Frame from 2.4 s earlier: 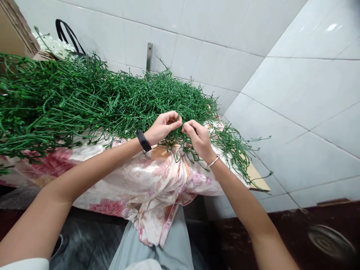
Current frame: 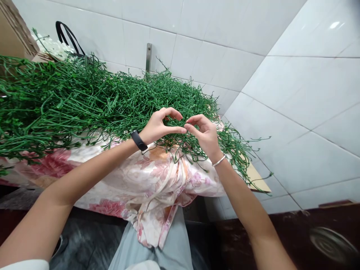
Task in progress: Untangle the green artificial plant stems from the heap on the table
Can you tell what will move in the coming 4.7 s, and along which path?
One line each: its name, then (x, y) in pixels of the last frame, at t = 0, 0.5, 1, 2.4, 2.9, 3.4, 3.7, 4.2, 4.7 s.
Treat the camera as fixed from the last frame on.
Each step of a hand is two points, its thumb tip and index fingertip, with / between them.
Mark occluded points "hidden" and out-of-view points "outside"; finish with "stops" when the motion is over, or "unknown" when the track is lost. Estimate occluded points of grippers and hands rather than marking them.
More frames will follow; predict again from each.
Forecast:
left hand: (186, 129)/(182, 120) (182, 124)/(183, 121) (182, 126)/(179, 124) (182, 127)/(179, 125) (183, 130)/(182, 130) (181, 124)/(178, 127) stops
right hand: (186, 125)/(188, 123) (190, 122)/(188, 120) (185, 127)/(184, 121) (188, 127)/(182, 123) (187, 128)/(190, 126) (182, 129)/(181, 126) (187, 122)/(186, 131) (185, 123)/(184, 132) (183, 126)/(182, 131)

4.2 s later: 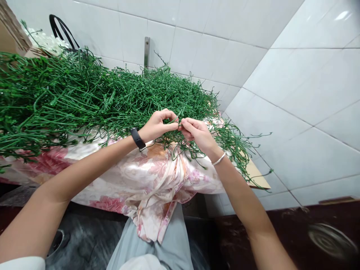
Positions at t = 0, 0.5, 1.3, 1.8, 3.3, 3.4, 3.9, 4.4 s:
small thin green stem piece: (180, 124) (178, 121) (185, 121) (172, 105) (182, 120) (182, 120) (180, 120) (182, 122)
left hand: (179, 124)/(175, 126) (179, 123)/(176, 124) (180, 122)/(179, 122) (175, 110)/(175, 109) (182, 122)/(180, 122) (182, 122)/(180, 122) (183, 119)/(179, 119) (182, 123)/(181, 123)
right hand: (182, 119)/(181, 129) (181, 122)/(180, 128) (189, 117)/(197, 127) (195, 119)/(191, 116) (184, 121)/(185, 129) (184, 121)/(184, 129) (182, 124)/(179, 124) (185, 123)/(188, 131)

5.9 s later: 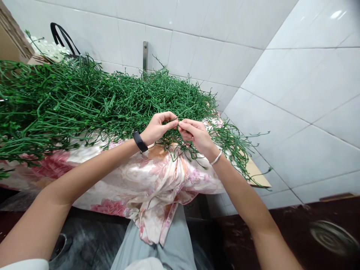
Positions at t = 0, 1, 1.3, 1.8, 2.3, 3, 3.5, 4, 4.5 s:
small thin green stem piece: (179, 121) (175, 121) (175, 121) (175, 122) (177, 122) (170, 108) (174, 111) (178, 115) (181, 116)
left hand: (181, 122)/(177, 124) (177, 120)/(174, 121) (180, 121)/(174, 122) (180, 122)/(174, 123) (176, 122)/(174, 124) (172, 109)/(169, 110) (175, 114)/(174, 114) (179, 119)/(177, 118) (180, 121)/(179, 120)
right hand: (180, 122)/(181, 130) (177, 126)/(176, 123) (179, 129)/(172, 122) (179, 127)/(175, 124) (181, 123)/(179, 126) (193, 119)/(193, 121) (201, 117)/(198, 113) (176, 130)/(178, 118) (175, 130)/(176, 122)

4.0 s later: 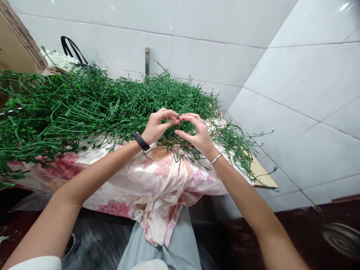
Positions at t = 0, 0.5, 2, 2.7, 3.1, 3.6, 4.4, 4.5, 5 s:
small thin green stem piece: (180, 117) (182, 117) (181, 123) (186, 123) (179, 121) (181, 124) (180, 125) (178, 124) (167, 104)
left hand: (180, 121)/(179, 120) (181, 123)/(181, 122) (180, 126)/(177, 126) (181, 126)/(182, 127) (178, 121)/(175, 122) (181, 126)/(179, 124) (180, 127)/(177, 126) (178, 124)/(176, 125) (171, 107)/(167, 106)
right hand: (178, 131)/(179, 120) (177, 131)/(178, 124) (184, 125)/(181, 126) (185, 123)/(185, 129) (182, 126)/(179, 122) (184, 123)/(184, 129) (184, 124)/(183, 129) (187, 124)/(186, 130) (195, 122)/(196, 127)

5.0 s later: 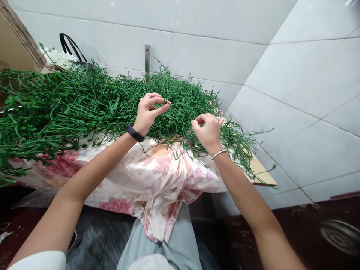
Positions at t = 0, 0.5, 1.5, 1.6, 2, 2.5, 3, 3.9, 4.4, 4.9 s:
small thin green stem piece: (166, 101) (177, 112) (179, 118) stops
left hand: (170, 105)/(167, 104) (179, 116)/(176, 112) (181, 121)/(177, 114) (182, 122)/(178, 114) (180, 122)/(177, 123) (179, 118)/(177, 119) (180, 116)/(177, 116) (182, 121)/(179, 120) stops
right hand: (195, 120)/(196, 125) (190, 120)/(191, 112) (183, 124)/(185, 127) (184, 124)/(186, 126) (184, 123)/(183, 122) (184, 123)/(180, 120) (184, 125)/(180, 117) (184, 121)/(187, 129) (183, 124)/(181, 122) (183, 120)/(183, 127)

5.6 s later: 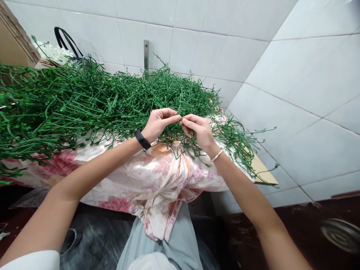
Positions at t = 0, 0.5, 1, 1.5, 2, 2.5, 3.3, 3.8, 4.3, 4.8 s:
small thin green stem piece: (181, 118) (174, 106) (179, 113) (182, 114) (180, 117) (179, 118) (179, 119) (184, 124) (179, 120) (183, 123)
left hand: (182, 118)/(179, 118) (177, 109)/(174, 109) (179, 113)/(177, 112) (182, 118)/(180, 116) (183, 123)/(179, 120) (183, 123)/(178, 122) (179, 121)/(176, 122) (182, 126)/(181, 125) (179, 123)/(177, 123) (181, 125)/(180, 125)
right hand: (185, 120)/(183, 125) (190, 116)/(189, 121) (189, 118)/(186, 120) (180, 127)/(180, 121) (183, 123)/(182, 121) stops

